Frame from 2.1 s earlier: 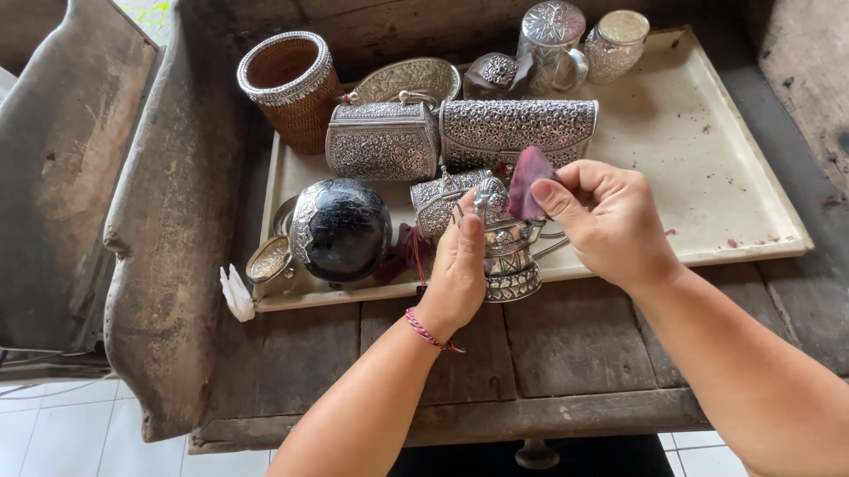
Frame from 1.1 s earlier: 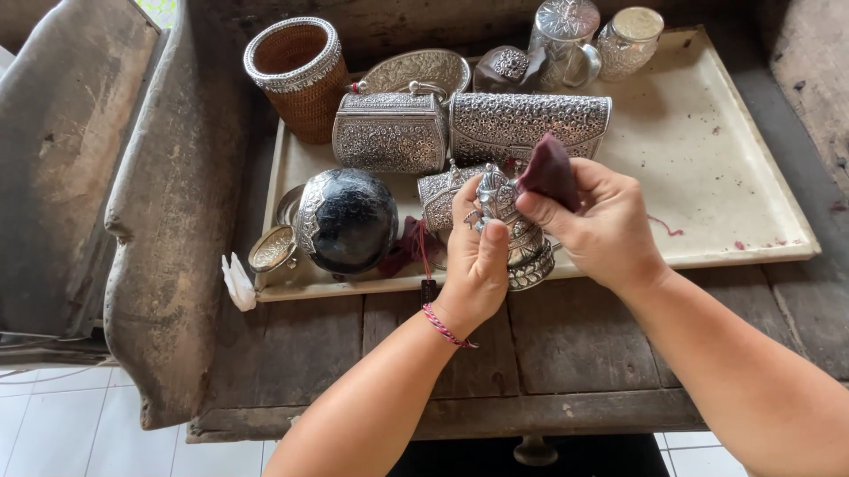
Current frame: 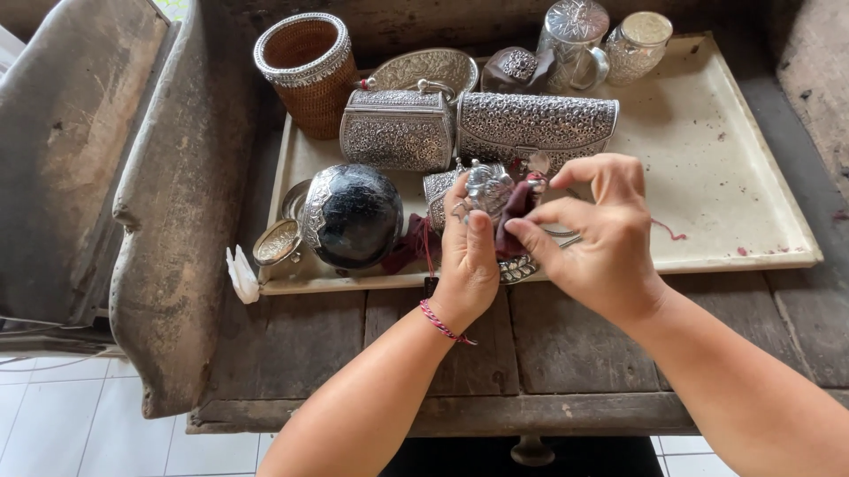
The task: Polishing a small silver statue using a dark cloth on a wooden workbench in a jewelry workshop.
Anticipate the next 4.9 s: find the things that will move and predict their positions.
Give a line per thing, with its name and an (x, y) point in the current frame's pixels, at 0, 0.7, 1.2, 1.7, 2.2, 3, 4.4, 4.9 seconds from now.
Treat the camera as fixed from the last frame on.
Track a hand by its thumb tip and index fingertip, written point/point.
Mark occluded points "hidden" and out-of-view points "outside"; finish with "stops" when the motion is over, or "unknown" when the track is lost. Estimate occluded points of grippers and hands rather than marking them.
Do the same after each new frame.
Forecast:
small ornate silver statue: (492, 205) (507, 223) (517, 221) (513, 217) (515, 211) (513, 223) (513, 220) (485, 222)
dark maroon polishing cloth: (513, 216) (533, 216) (528, 221) (527, 221) (520, 247) (550, 230) (531, 253) (574, 176)
left hand: (477, 217)/(475, 172) (482, 220)/(482, 172) (506, 233)/(507, 173) (489, 217)/(495, 171) (493, 216)/(497, 169) (486, 207)/(504, 168) (477, 210)/(517, 173) (423, 194)/(474, 171)
right hand: (511, 222)/(525, 215) (522, 213)/(516, 183) (520, 248)/(536, 153) (515, 243)/(534, 151) (506, 257)/(540, 148) (545, 253)/(544, 135) (514, 266)/(508, 166) (557, 180)/(562, 162)

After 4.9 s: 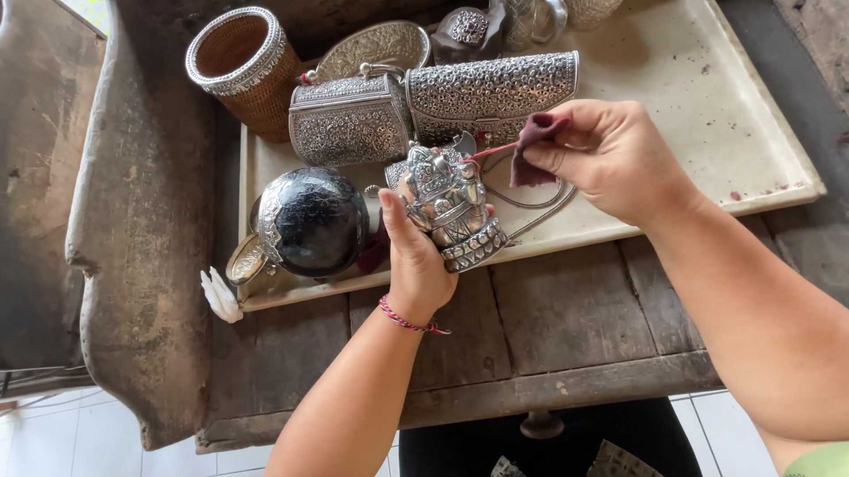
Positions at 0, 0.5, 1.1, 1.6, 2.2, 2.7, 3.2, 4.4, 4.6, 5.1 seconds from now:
small ornate silver statue: (451, 208) (441, 200) (454, 199) (471, 200) (470, 194) (480, 204) (496, 212) (503, 221) stops
dark maroon polishing cloth: (535, 146) (475, 216) (484, 210) (507, 211) (492, 205) (513, 196) (528, 195) (526, 183) (513, 170) (517, 172)
left hand: (378, 191)/(434, 154) (383, 201)/(437, 152) (421, 210)/(423, 149) (439, 212)/(437, 153) (439, 209)/(440, 153) (473, 221)/(461, 151) (479, 214)/(480, 145) (510, 234)/(486, 148) (517, 237)/(489, 152) (512, 240)/(492, 158)
right hand: (517, 153)/(520, 132) (466, 236)/(461, 204) (478, 211)/(498, 180) (484, 223)/(485, 191) (475, 206)/(487, 187) (481, 201)/(499, 177) (508, 191)/(521, 155) (496, 189)/(495, 145) (480, 156)/(489, 157) (498, 177)/(500, 166)

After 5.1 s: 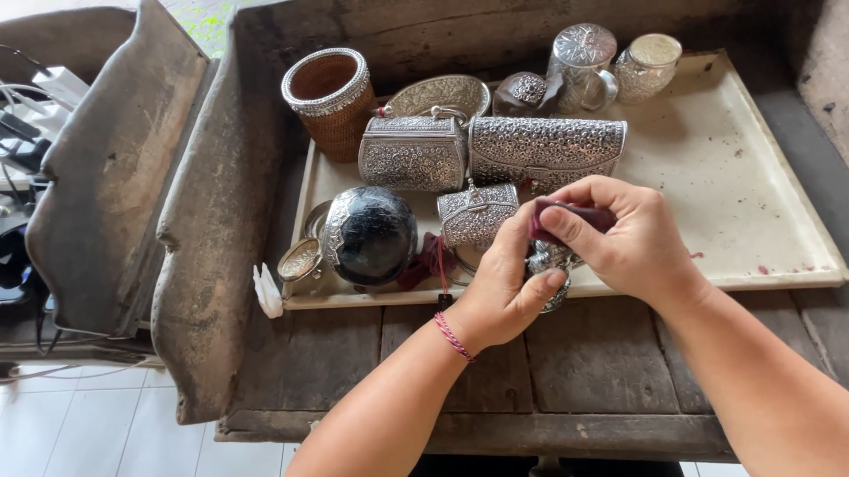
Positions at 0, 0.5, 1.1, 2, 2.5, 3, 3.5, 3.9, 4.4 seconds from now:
dark maroon polishing cloth: (562, 217) (561, 212) (561, 205) (559, 222) (571, 218) (580, 220) (568, 220) (577, 230) (567, 222)
right hand: (545, 219)/(547, 210) (549, 216)/(550, 209) (552, 204)/(549, 201) (535, 232)/(536, 209) (554, 222)/(546, 210) (558, 223)/(551, 209) (559, 213)/(549, 211) (561, 207)/(548, 205) (537, 234)/(541, 210)

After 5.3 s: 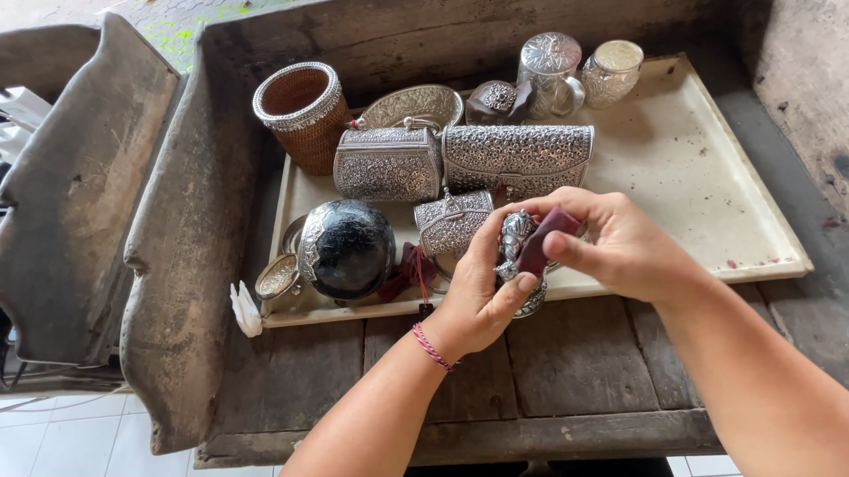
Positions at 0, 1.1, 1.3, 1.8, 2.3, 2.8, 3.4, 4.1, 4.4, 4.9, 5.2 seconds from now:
small ornate silver statue: (519, 256) (529, 273) (523, 259) (525, 260) (519, 259) (518, 257) (516, 255) (514, 252) (516, 250) (502, 248) (485, 245)
dark maroon polishing cloth: (545, 238) (533, 236) (541, 237) (547, 233) (540, 239) (536, 243) (544, 241) (525, 251) (538, 258) (523, 244) (515, 264)
left hand: (531, 274)/(517, 195) (545, 287)/(521, 201) (540, 283)/(518, 201) (539, 286)/(518, 205) (535, 277)/(513, 196) (545, 283)/(512, 202) (549, 278)/(515, 199) (531, 284)/(505, 198) (521, 277)/(505, 203) (491, 256)/(482, 197) (465, 250)/(461, 194)
right hand: (534, 243)/(513, 213) (516, 229)/(526, 231) (527, 227)/(531, 232) (528, 225)/(530, 234) (529, 237)/(526, 212) (515, 257)/(519, 215) (527, 252)/(522, 216) (510, 267)/(506, 210) (525, 279)/(505, 214) (515, 258)/(535, 147) (505, 276)/(491, 199)

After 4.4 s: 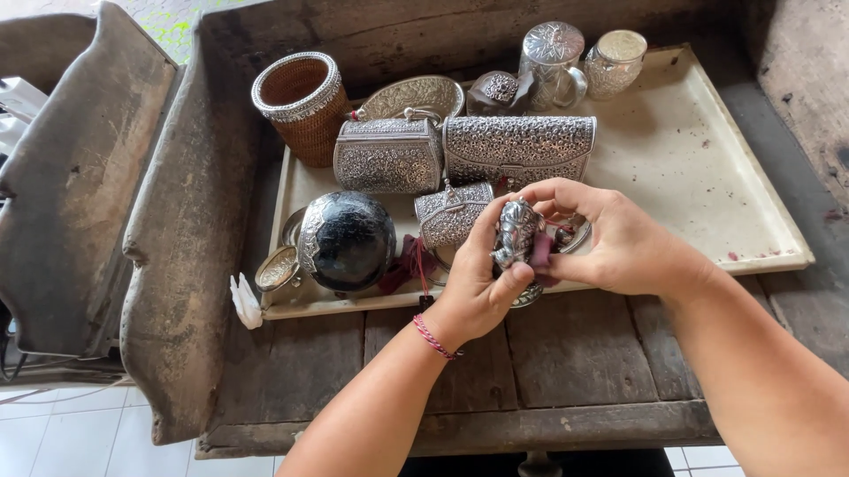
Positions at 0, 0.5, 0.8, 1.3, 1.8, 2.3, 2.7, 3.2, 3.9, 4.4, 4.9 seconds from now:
small ornate silver statue: (519, 242) (505, 241) (487, 238) (492, 237) (488, 233) (499, 238) (500, 238) (509, 241) (512, 243) (503, 240) (498, 235)
dark maroon polishing cloth: (541, 250) (526, 237) (518, 257) (531, 255) (520, 227) (568, 181) (523, 205) (543, 198) (540, 200) (574, 174) (517, 220)
left hand: (524, 270)/(509, 196) (493, 248)/(485, 189) (468, 242)/(463, 186) (460, 244)/(466, 197) (491, 254)/(464, 182) (484, 244)/(468, 193) (501, 246)/(471, 192) (508, 244)/(484, 190) (511, 248)/(487, 190) (493, 241)/(484, 200) (503, 241)/(478, 187)
right hand: (527, 272)/(508, 206) (518, 251)/(539, 138) (508, 269)/(494, 192) (515, 263)/(499, 224) (512, 221)/(497, 218) (569, 174)/(571, 165) (532, 208)/(541, 193) (546, 184)/(536, 199) (539, 182)/(541, 205) (578, 158)/(564, 174) (519, 203)/(527, 215)

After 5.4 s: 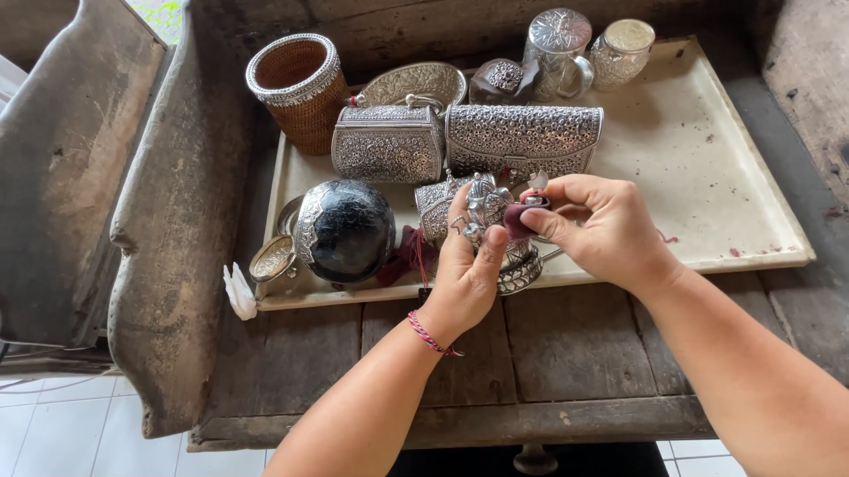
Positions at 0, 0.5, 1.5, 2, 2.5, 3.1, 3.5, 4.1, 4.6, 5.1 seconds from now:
small ornate silver statue: (497, 225) (492, 226) (499, 228) (463, 222) (497, 221) (496, 222) (495, 225) (488, 227) (500, 225) (504, 226)
dark maroon polishing cloth: (521, 219) (576, 164) (537, 221) (533, 204) (527, 246) (535, 230) (523, 248) (526, 245) (524, 266) (529, 255)
left hand: (500, 232)/(476, 180) (468, 218)/(464, 174) (492, 239)/(470, 183) (424, 224)/(420, 180) (490, 236)/(469, 177) (502, 241)/(475, 174) (483, 239)/(467, 177) (468, 233)/(458, 175) (495, 243)/(482, 179) (503, 245)/(475, 183)
right hand: (522, 213)/(529, 201) (596, 144)/(564, 171) (517, 205)/(521, 212) (535, 199)/(540, 195) (495, 264)/(515, 195) (509, 236)/(511, 200) (505, 257)/(502, 211) (519, 248)/(515, 207) (507, 287)/(501, 196) (488, 260)/(506, 172)

